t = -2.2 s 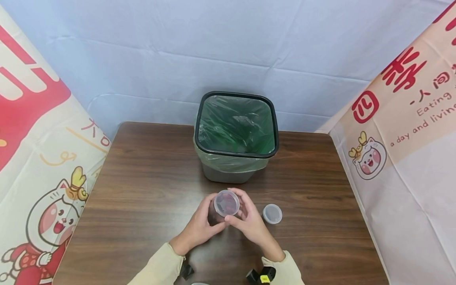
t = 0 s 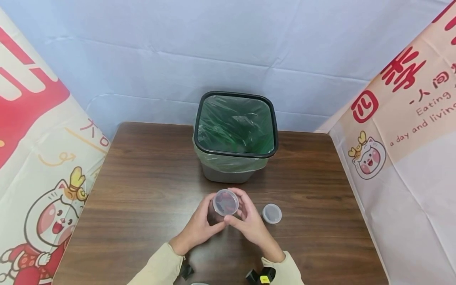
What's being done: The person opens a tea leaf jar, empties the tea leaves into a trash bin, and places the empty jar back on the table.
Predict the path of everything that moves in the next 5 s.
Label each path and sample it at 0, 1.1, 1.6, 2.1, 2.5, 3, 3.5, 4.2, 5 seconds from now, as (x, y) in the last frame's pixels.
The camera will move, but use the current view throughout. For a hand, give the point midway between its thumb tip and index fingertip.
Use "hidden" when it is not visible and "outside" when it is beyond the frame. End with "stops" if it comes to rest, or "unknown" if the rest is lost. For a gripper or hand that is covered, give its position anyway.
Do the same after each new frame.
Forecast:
clear plastic tea jar: (219, 211) (219, 211) (218, 209) (217, 209) (217, 209) (215, 209) (207, 206) (198, 204) (189, 202)
round clear plastic lid: (225, 203) (226, 203) (231, 200) (235, 197) (238, 197) (244, 200) (262, 197) (293, 190) (300, 201)
left hand: (230, 207) (230, 208) (229, 208) (227, 208) (227, 208) (224, 209) (216, 206) (208, 204) (200, 201)
right hand: (233, 203) (233, 204) (237, 201) (242, 197) (244, 196) (249, 197) (268, 195) (299, 190) (304, 199)

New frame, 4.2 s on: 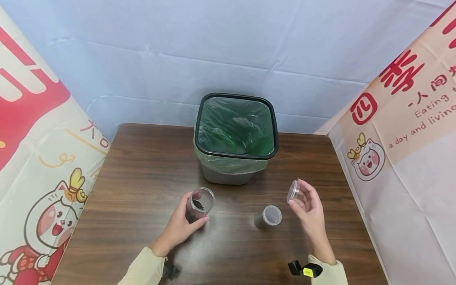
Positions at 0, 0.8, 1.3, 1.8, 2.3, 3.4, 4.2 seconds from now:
clear plastic tea jar: (199, 205) (190, 203) (188, 202) (187, 202) (185, 202) (185, 199) (175, 186)
round clear plastic lid: (294, 192) (300, 202) (297, 210) (296, 214) stops
left hand: (208, 205) (200, 203) (199, 202) (197, 201) (195, 201) (195, 200) (184, 186)
right hand: (299, 191) (304, 201) (302, 208) (301, 211) (300, 214) (310, 203) (311, 178)

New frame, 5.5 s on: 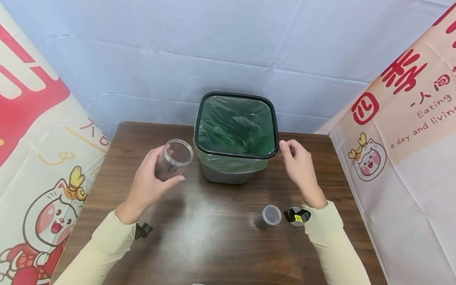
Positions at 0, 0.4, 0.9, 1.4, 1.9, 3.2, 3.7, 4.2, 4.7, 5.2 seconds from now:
clear plastic tea jar: (172, 160) (176, 155) (179, 145) (187, 130) (198, 115) (207, 115) (211, 114) stops
left hand: (183, 163) (185, 158) (188, 147) (194, 131) (203, 117) (217, 118) (219, 117) (218, 112) stops

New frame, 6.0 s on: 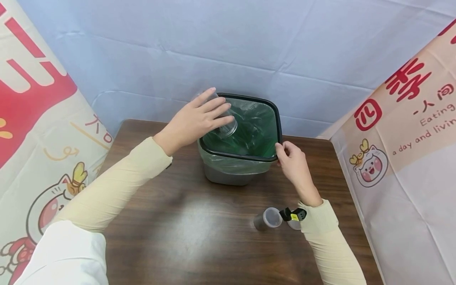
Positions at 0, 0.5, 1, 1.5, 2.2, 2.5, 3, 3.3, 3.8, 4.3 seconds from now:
clear plastic tea jar: (217, 114) (216, 113) (216, 112) (219, 107) (214, 110) (213, 108) (209, 109) (210, 107) (209, 105) (202, 104)
left hand: (225, 115) (222, 114) (220, 111) (221, 106) (220, 109) (218, 106) (214, 107) (214, 104) (218, 105) (207, 103)

